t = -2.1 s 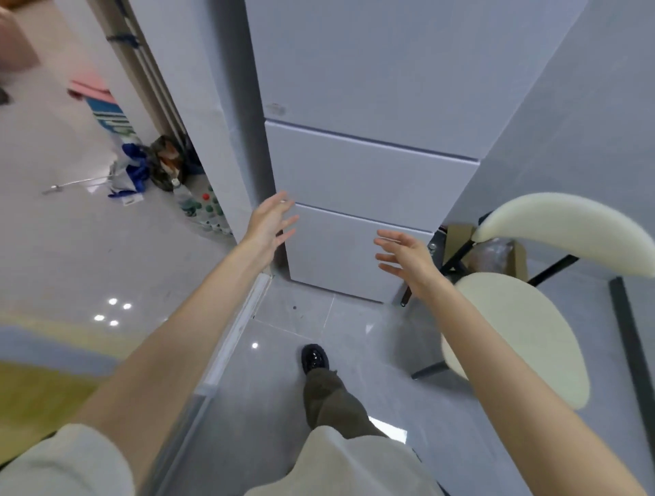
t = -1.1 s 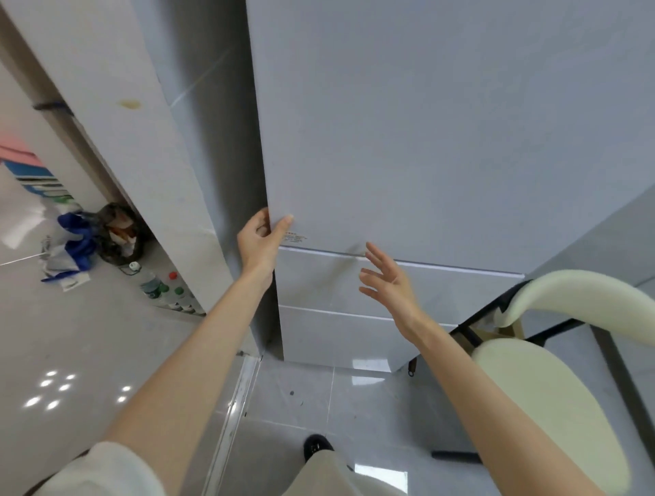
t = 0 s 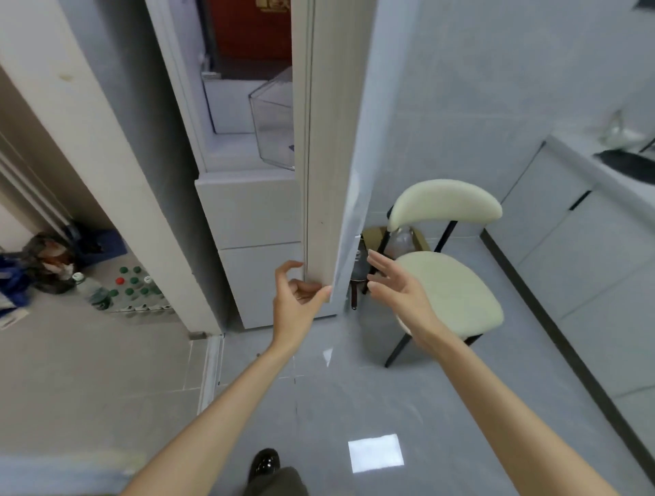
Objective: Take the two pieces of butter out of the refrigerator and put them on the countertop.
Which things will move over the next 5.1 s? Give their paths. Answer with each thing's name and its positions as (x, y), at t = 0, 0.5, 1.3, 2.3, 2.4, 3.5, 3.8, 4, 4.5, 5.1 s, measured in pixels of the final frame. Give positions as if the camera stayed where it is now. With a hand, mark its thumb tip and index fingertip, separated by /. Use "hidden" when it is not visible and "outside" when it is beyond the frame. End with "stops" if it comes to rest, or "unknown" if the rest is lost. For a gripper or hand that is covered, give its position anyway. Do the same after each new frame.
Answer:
white upper refrigerator door: (343, 133) (472, 117) (527, 40) outside stops
blue and gold butter packet: hidden (435, 156) (435, 156) (500, 150) (501, 152) outside outside outside outside outside
blue and gold butter packet: hidden (433, 174) (433, 174) (542, 144) (542, 143) outside outside outside outside outside
left hand: (329, 290)/(304, 267) (418, 297)/(426, 271) (498, 173)/(518, 140) (484, 154)/(497, 143) (485, 152)/(501, 143) outside outside outside outside outside
right hand: (371, 283)/(370, 251) (486, 294)/(496, 257) (586, 232)/(606, 202) (536, 172)/(545, 167) (542, 165)/(550, 159) outside outside outside outside outside

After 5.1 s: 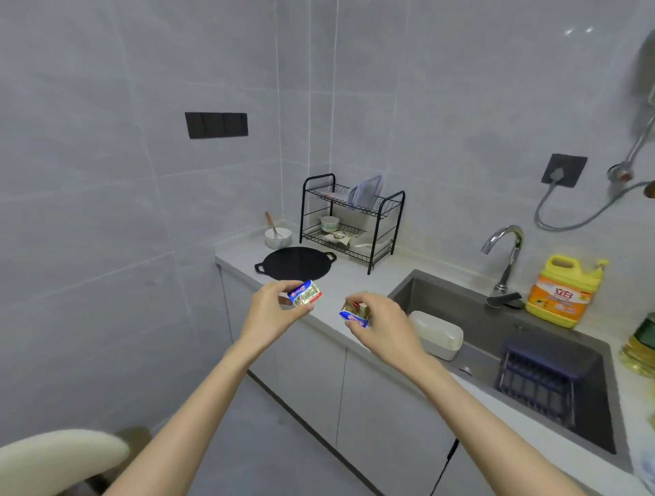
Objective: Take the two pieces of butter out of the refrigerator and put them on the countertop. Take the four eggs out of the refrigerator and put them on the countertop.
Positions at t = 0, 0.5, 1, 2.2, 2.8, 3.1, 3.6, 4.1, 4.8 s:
blue and gold butter packet: (304, 295) (238, 257) (230, 239) (237, 245) (236, 248) (236, 248) (236, 248) hidden hidden
blue and gold butter packet: (355, 312) (284, 252) (260, 234) (250, 245) (250, 247) (250, 247) (250, 247) hidden hidden
left hand: (312, 305)/(304, 281) (243, 262)/(239, 251) (232, 243)/(231, 235) (233, 242)/(231, 240) (171, 234)/(170, 229) (130, 240)/(128, 234) (119, 303)/(106, 299) (65, 466)/(40, 458) unknown
right hand: (350, 318)/(346, 299) (280, 256)/(278, 245) (255, 234)/(256, 227) (249, 242)/(247, 239) (203, 234)/(195, 228) (167, 240)/(158, 236) (162, 295)/(147, 294) (119, 411)/(89, 421) outside

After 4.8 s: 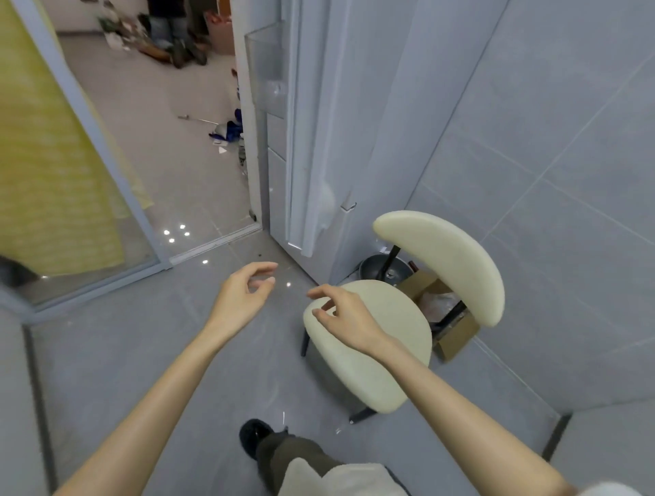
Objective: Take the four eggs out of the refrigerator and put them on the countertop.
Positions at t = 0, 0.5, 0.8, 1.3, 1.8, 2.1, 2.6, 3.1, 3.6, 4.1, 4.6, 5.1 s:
left hand: (272, 279)/(279, 266) (214, 190)/(224, 182) (220, 152)/(231, 149) (242, 83)/(255, 79) outside outside outside outside outside outside outside outside
right hand: (317, 311)/(307, 295) (232, 241)/(229, 231) (235, 203)/(235, 195) (240, 122)/(247, 113) outside outside outside outside outside outside outside outside

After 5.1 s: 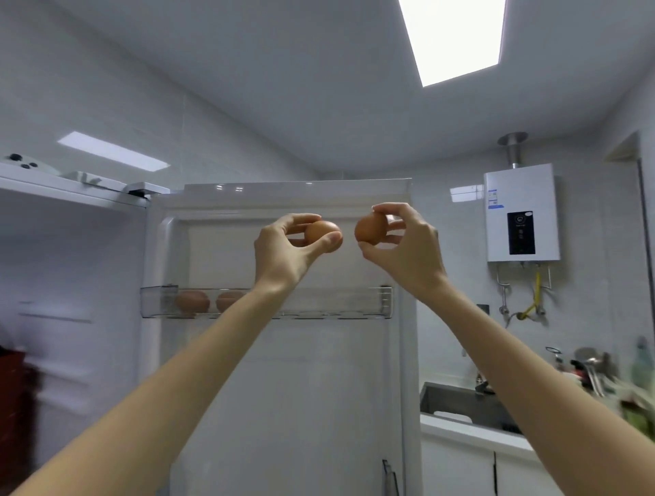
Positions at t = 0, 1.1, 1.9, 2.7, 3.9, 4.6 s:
brown egg: (372, 229) (569, 335) (453, 345) (388, 350) (388, 385) (387, 387)
brown egg: (322, 236) (551, 326) (432, 343) (376, 349) (379, 379) (380, 381)
left hand: (340, 235)/(320, 218) (560, 322)/(533, 311) (433, 340)/(424, 340) (377, 346)/(371, 346) (382, 378)/(379, 376) (382, 381)/(379, 378)
right hand: (359, 244)/(374, 209) (569, 346)/(572, 320) (453, 351)/(452, 337) (389, 352)/(387, 341) (386, 381)/(387, 376) (383, 382)/(385, 377)

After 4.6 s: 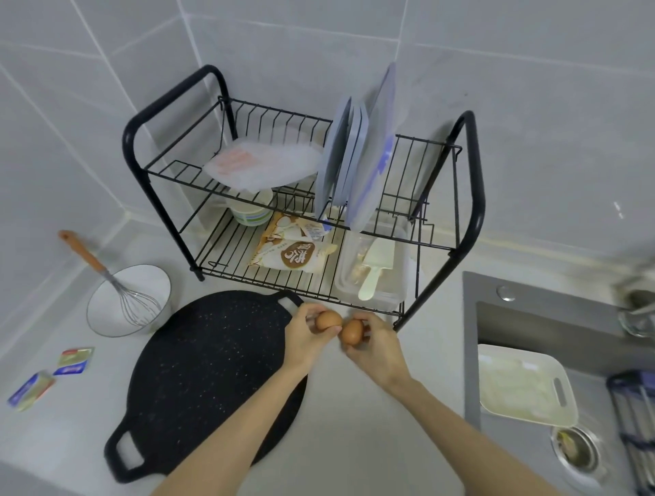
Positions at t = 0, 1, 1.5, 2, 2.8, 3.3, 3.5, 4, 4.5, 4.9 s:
left hand: (339, 330)/(327, 310) (300, 336)/(297, 316) outside/(227, 447) outside unknown
right hand: (342, 343)/(348, 318) (372, 363)/(364, 343) outside/(319, 470) outside unknown

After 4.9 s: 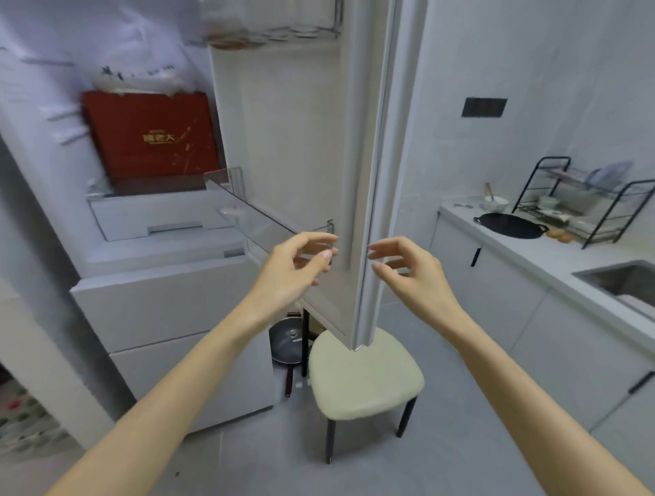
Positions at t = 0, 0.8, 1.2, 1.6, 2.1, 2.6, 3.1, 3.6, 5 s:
brown egg: (233, 42) (233, 42) (233, 42) (233, 42) (233, 42) (232, 30) outside outside outside
brown egg: (218, 42) (218, 42) (218, 42) (218, 42) (218, 42) (223, 35) outside outside outside
left hand: (326, 250)/(336, 236) (182, 75)/(196, 60) outside outside (212, 13)/(231, 11) (214, 41)/(235, 31) outside outside outside
right hand: (376, 263)/(369, 250) (227, 102)/(216, 85) (140, 5)/outside outside (225, 14)/(231, 15) (224, 39)/(233, 28) outside outside outside

